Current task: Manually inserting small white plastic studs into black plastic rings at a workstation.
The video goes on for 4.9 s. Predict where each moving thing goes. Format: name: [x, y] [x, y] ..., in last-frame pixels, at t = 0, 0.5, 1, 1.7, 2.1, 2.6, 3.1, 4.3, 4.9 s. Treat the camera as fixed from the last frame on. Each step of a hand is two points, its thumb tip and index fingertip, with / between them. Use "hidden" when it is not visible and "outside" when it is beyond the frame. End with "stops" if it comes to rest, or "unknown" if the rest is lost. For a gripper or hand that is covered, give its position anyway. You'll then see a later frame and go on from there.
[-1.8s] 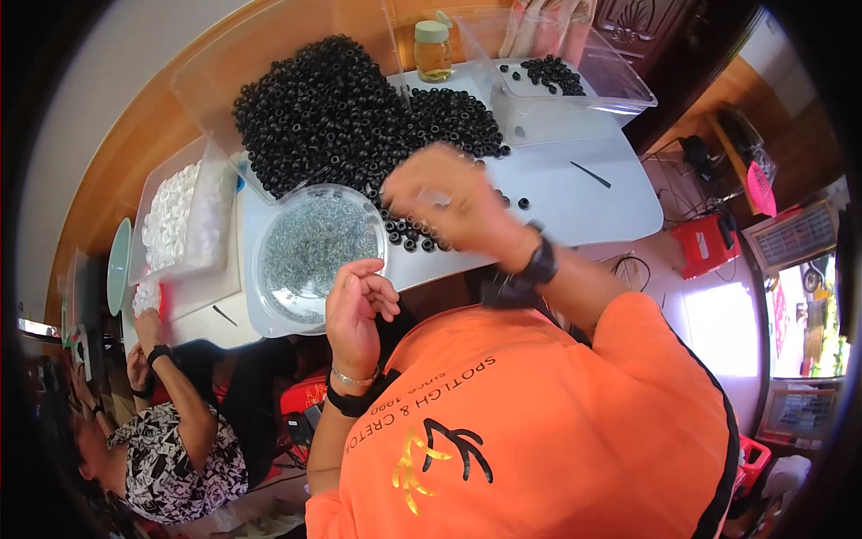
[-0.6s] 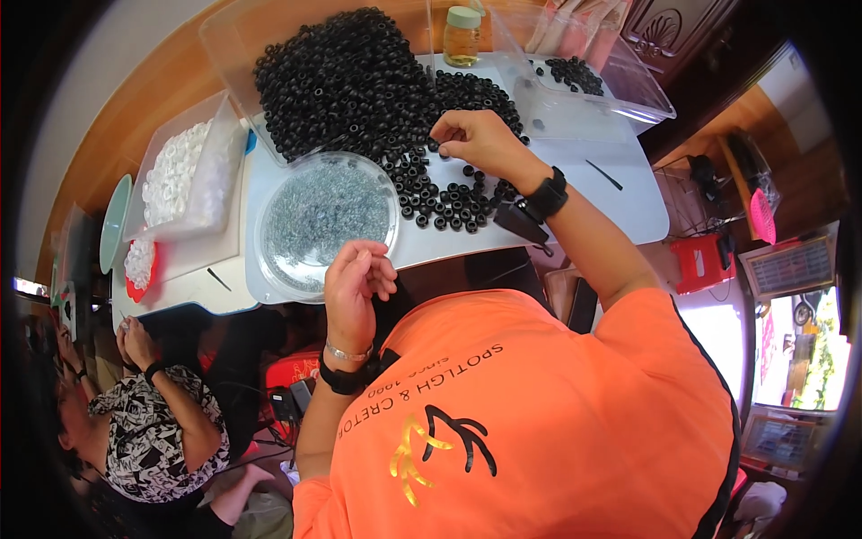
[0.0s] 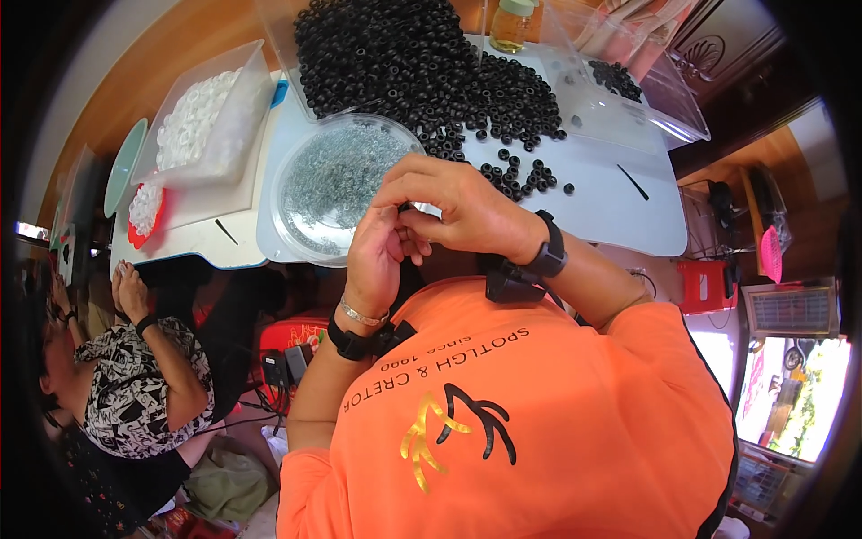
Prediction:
black plastic ring: [404, 208] [388, 217] [384, 220] [290, 252] [294, 255] [345, 227] [366, 221] [365, 222] [376, 223]
small metal spring: hidden hidden hidden hidden hidden [352, 195] [367, 215] hidden hidden
left hand: [381, 202]/[413, 200] [364, 211]/[396, 208] [365, 218]/[390, 213] [280, 258]/[297, 249] [284, 260]/[299, 255] [332, 229]/[351, 227] [356, 222]/[375, 219] [350, 223]/[369, 219] [359, 221]/[382, 219]
right hand: [412, 218]/[383, 204] [399, 229]/[380, 205] [390, 236]/[376, 213] [356, 214]/[348, 210] [364, 220]/[357, 218] [361, 196]/[355, 193] [383, 221]/[376, 213] [470, 130]/[469, 124] [396, 206]/[384, 201]

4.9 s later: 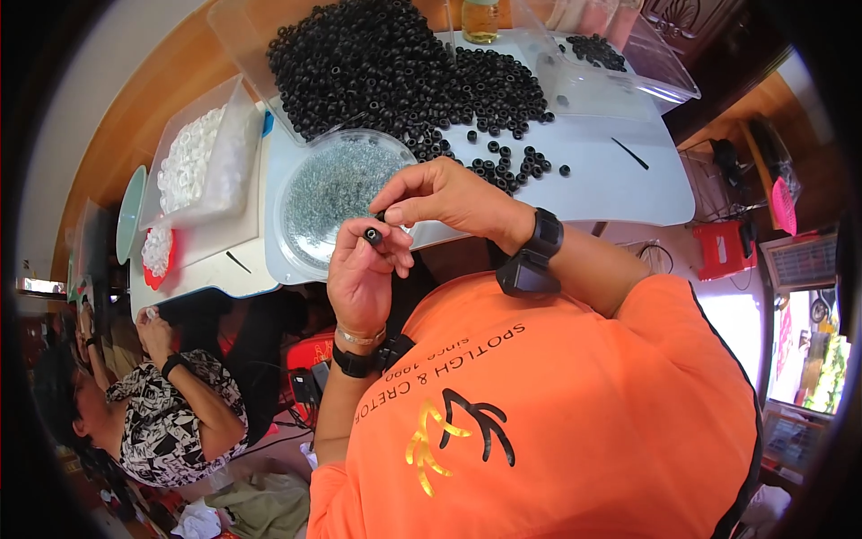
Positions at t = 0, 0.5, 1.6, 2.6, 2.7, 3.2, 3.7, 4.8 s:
black plastic ring: [373, 236] [375, 230] [377, 228] [398, 217] [400, 217] [403, 226] hidden hidden
small black plastic stud: [381, 216] [374, 209] [375, 220] [398, 212] [399, 212] hidden hidden hidden
left hand: [356, 236]/[378, 230] [358, 234]/[380, 228] [362, 230]/[381, 220] [382, 222]/[413, 218] [381, 221]/[414, 217] [383, 221]/[416, 215] [376, 224]/[400, 222] [399, 227]/[420, 231]
right hand: [390, 216]/[378, 213] [382, 204]/[370, 200] [386, 224]/[381, 212] [408, 227]/[404, 202] [409, 227]/[404, 204] [410, 239]/[406, 219] [540, 43]/[540, 32] [499, 122]/[490, 114]

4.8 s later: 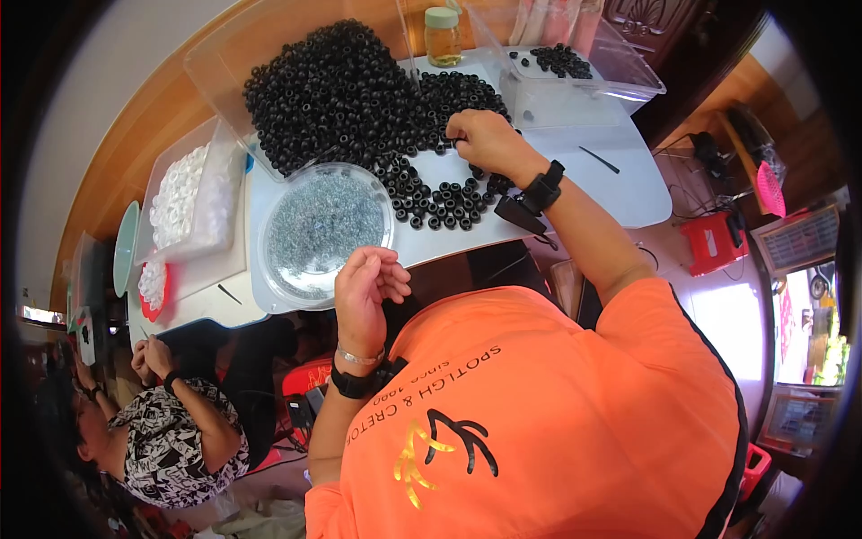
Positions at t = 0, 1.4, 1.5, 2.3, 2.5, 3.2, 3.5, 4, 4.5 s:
black plastic ring: [453, 143] [375, 246] [375, 247] [280, 297] [280, 305] [295, 284] [313, 258] stops
left hand: [370, 255]/[391, 257] [364, 250]/[379, 240] [363, 250]/[379, 240] [272, 302]/[286, 294] [270, 310]/[282, 304] [286, 288]/[299, 281] [304, 262]/[319, 254] stops
right hand: [464, 143]/[455, 137] [386, 251]/[370, 237] [385, 251]/[370, 237] [330, 255]/[324, 251] [321, 262]/[319, 263] [319, 243]/[318, 239] [322, 241]/[318, 239] [327, 242]/[327, 246] [323, 249]/[338, 250]

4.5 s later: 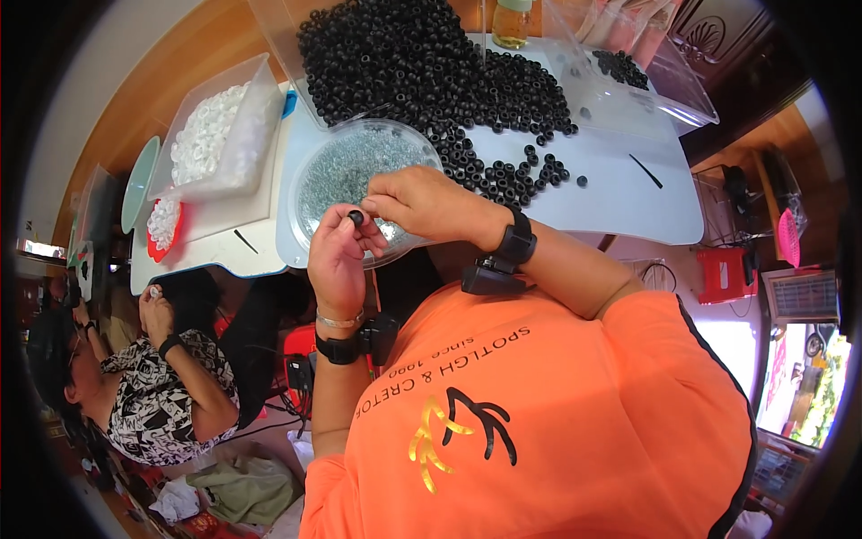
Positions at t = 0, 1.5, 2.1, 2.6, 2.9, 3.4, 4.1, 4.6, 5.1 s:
black plastic ring: [356, 217] [356, 210] [361, 202] [324, 202] [320, 215] [318, 216] [344, 211] [335, 217] [396, 183]
left hand: [343, 219]/[362, 217] [348, 212]/[358, 208] [349, 198]/[369, 191] [319, 205]/[334, 202] [310, 217]/[324, 213] [306, 219]/[323, 214] [331, 213]/[350, 209] [322, 218]/[342, 212] [386, 184]/[406, 183]
right hand: [368, 205]/[381, 210] [374, 190]/[371, 185] [384, 219]/[360, 189] [467, 99]/[453, 71] [478, 129]/[449, 105] [506, 117]/[494, 113] [467, 119]/[459, 115] [480, 118]/[476, 115] [464, 119]/[456, 111]

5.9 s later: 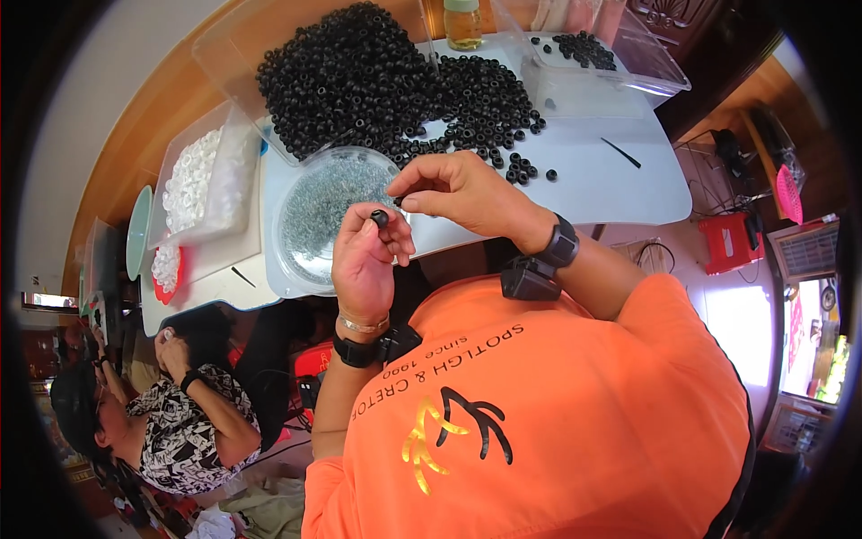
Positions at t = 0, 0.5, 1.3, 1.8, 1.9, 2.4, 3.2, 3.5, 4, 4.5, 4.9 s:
black plastic ring: [379, 218] [409, 237] [382, 223] [380, 230] [382, 229] [383, 225] [386, 223] [399, 226] [409, 232] [476, 73] hidden
small black plastic stud: [399, 201] [395, 201] [389, 202] [384, 209] [387, 214] [383, 211] [382, 213] [395, 217] [406, 225] hidden hidden
left hand: [367, 219]/[387, 213] [396, 234]/[412, 235] [370, 226]/[384, 221] [366, 230]/[383, 227] [367, 232]/[384, 229] [371, 229]/[384, 220] [373, 228]/[386, 220] [386, 229]/[411, 222] [390, 232]/[422, 231] [347, 235]/[379, 229] [356, 236]/[381, 233]
right hand: [408, 203]/[393, 193] [413, 214]/[410, 218] [394, 196]/[389, 196] [390, 204]/[384, 201] [392, 209]/[390, 208] [387, 203]/[392, 201] [401, 234]/[390, 207] [409, 231]/[402, 209] [416, 238]/[415, 224] [467, 92]/[481, 74] [468, 144]/[464, 138]

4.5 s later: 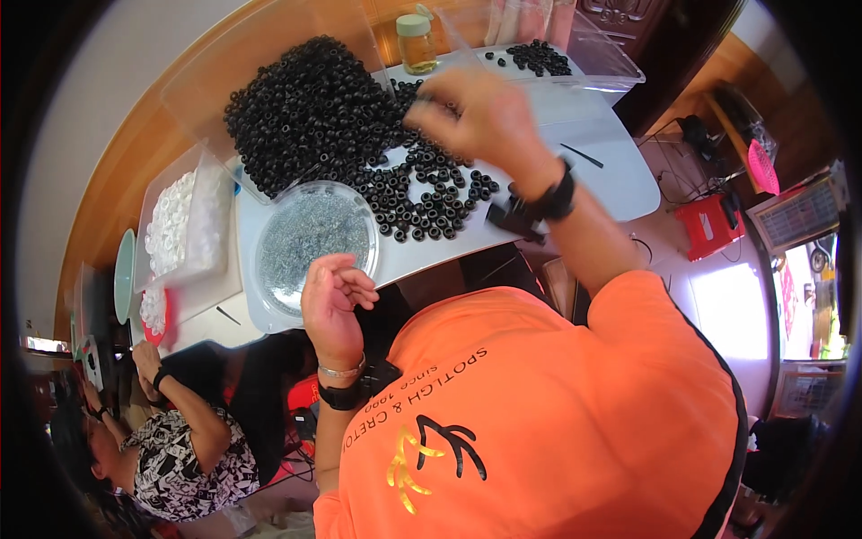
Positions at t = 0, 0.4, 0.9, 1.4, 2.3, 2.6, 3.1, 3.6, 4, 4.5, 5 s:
black plastic ring: hidden hidden hidden [365, 256] [284, 308] [290, 309] [292, 307] [341, 275] [344, 272] [315, 270] [322, 273]
small metal spring: hidden hidden hidden hidden hidden hidden hidden [331, 259] [328, 254] [323, 248] [312, 258]
left hand: [318, 268]/[348, 259] [327, 268]/[351, 263] [339, 270]/[361, 269] [352, 254]/[373, 250] [275, 315]/[286, 304] [280, 315]/[292, 305] [281, 312]/[295, 304] [332, 279]/[342, 267] [334, 274]/[348, 267] [305, 274]/[320, 265] [314, 277]/[324, 262]
right hand: [416, 117]/[429, 98] [428, 167]/[423, 161] [395, 202]/[383, 188] [373, 266]/[360, 249] [339, 274]/[342, 270] [330, 263]/[332, 258] [339, 281]/[332, 281] [337, 259]/[329, 255] [348, 257]/[339, 255] [335, 246]/[335, 244] [319, 254]/[323, 254]

